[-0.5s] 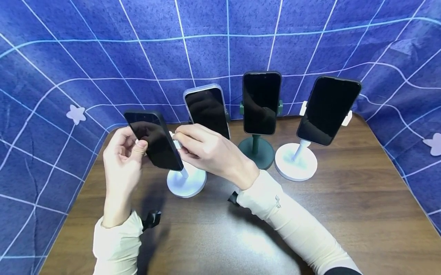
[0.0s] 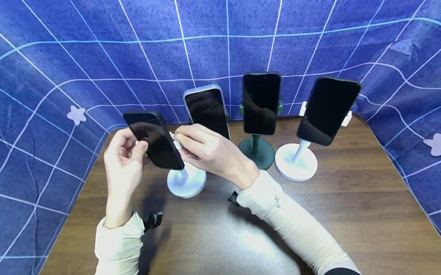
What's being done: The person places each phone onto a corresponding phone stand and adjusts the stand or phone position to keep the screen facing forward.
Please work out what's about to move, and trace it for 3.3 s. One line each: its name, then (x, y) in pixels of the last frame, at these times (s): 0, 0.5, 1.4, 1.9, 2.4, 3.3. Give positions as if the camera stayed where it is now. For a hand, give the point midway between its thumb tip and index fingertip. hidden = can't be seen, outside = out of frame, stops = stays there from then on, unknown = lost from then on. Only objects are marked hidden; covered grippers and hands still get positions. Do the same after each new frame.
right hand: (173, 140) (175, 138) (178, 133) (177, 133) (176, 134) (174, 137)

